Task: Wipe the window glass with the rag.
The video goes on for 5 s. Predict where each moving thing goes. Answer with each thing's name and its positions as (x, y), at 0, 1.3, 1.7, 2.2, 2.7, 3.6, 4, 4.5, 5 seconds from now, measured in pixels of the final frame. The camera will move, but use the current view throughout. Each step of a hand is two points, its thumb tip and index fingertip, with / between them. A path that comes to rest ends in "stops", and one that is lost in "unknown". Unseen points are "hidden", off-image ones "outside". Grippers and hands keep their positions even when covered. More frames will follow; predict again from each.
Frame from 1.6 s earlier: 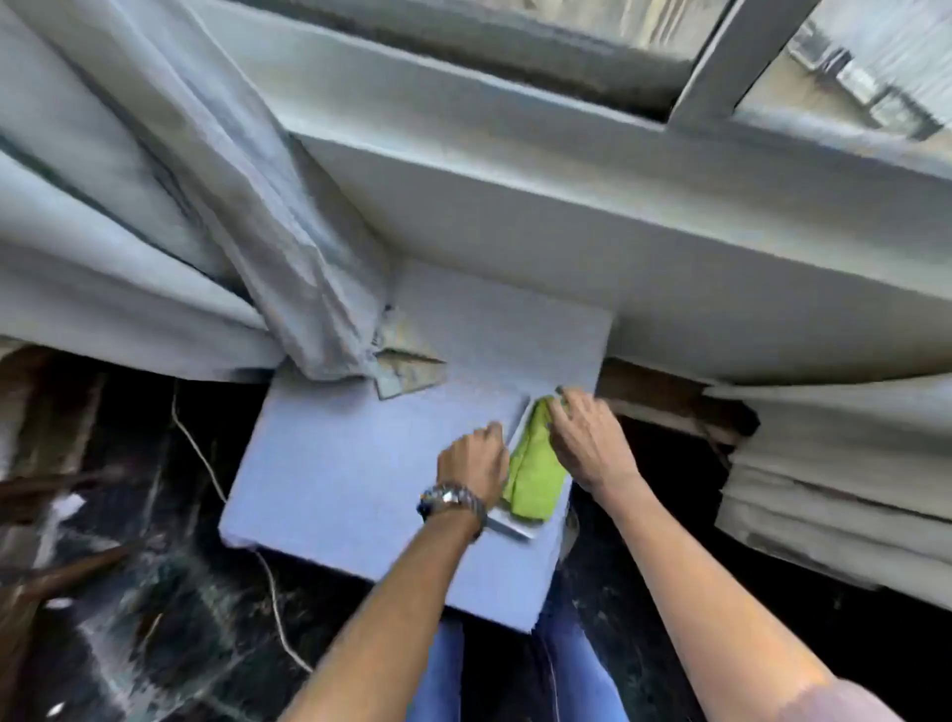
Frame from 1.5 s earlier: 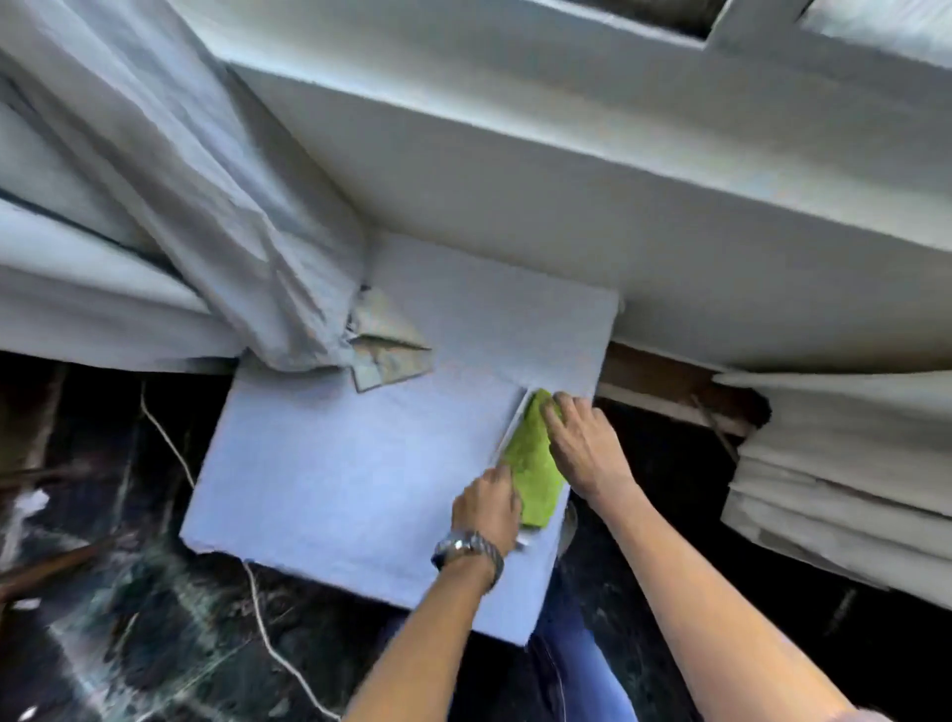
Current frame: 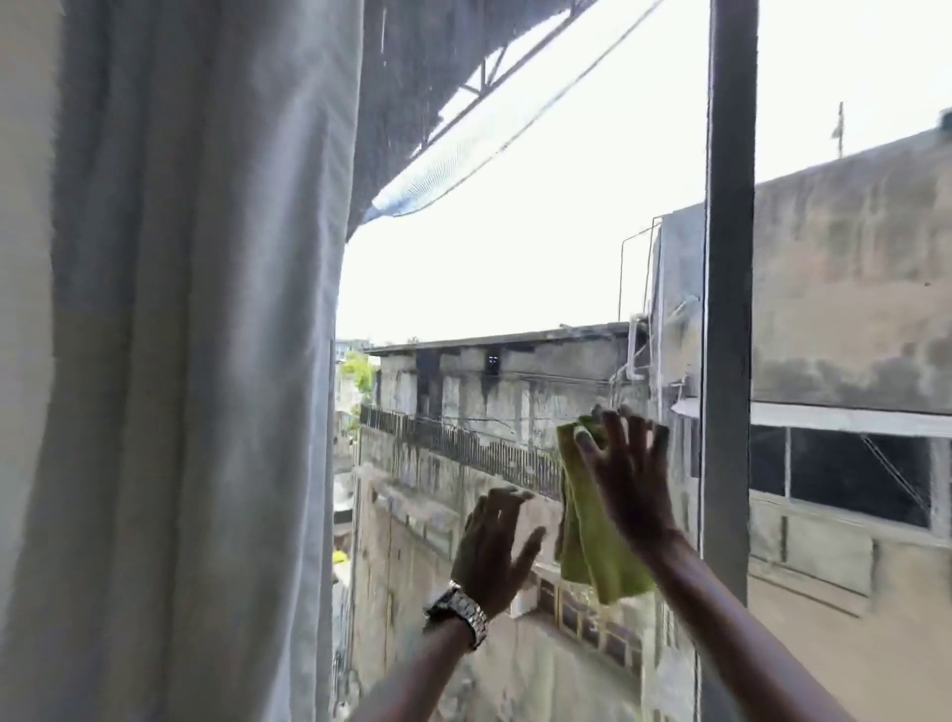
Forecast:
green folded rag: (602, 509) (540, 450) (580, 496) (557, 527) (541, 583) (505, 440) (510, 539) (527, 495) (483, 426)
left hand: (542, 530)/(532, 502) (422, 450)/(415, 412) (422, 451)/(414, 413) (423, 454)/(414, 415) (421, 453)/(412, 415) (410, 452)/(404, 416) stops
right hand: (594, 486)/(586, 454) (478, 453)/(523, 390) (524, 483)/(568, 433) (500, 543)/(517, 476) (482, 601)/(492, 540) (477, 424)/(469, 385) (480, 575)/(452, 524) (489, 527)/(457, 480) (437, 429)/(435, 391)

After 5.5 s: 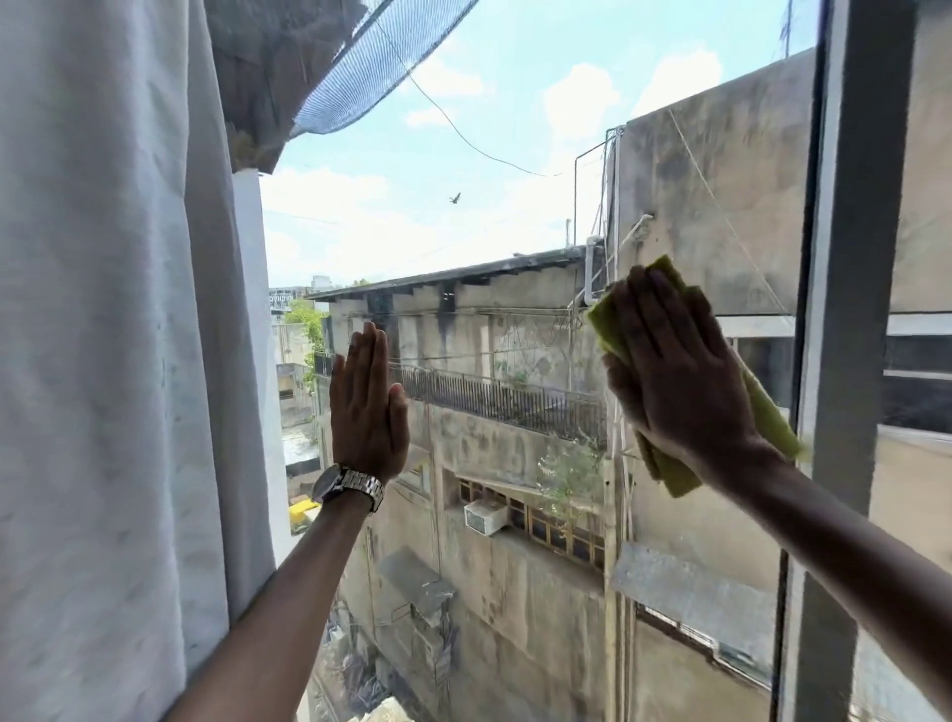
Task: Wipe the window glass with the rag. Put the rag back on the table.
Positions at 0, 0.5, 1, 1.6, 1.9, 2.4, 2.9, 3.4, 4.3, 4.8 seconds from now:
green folded rag: (684, 378) (537, 375) (674, 403) (459, 327) (580, 448) (609, 268) (497, 370) (523, 276) outside outside
left hand: (392, 386)/(375, 336) (391, 384)/(372, 336) (393, 383)/(371, 332) (382, 383)/(359, 334) (385, 383)/(360, 333) (388, 384)/(365, 335) (385, 385)/(363, 332) (384, 390)/(363, 338) outside/(610, 702) unknown
right hand: (612, 349)/(629, 283) (471, 348)/(491, 287) (596, 375)/(631, 308) (397, 316)/(430, 253) (521, 433)/(547, 368) (580, 232)/(628, 179) (458, 357)/(466, 298) (466, 254)/(505, 198) (585, 639)/(607, 615) outside

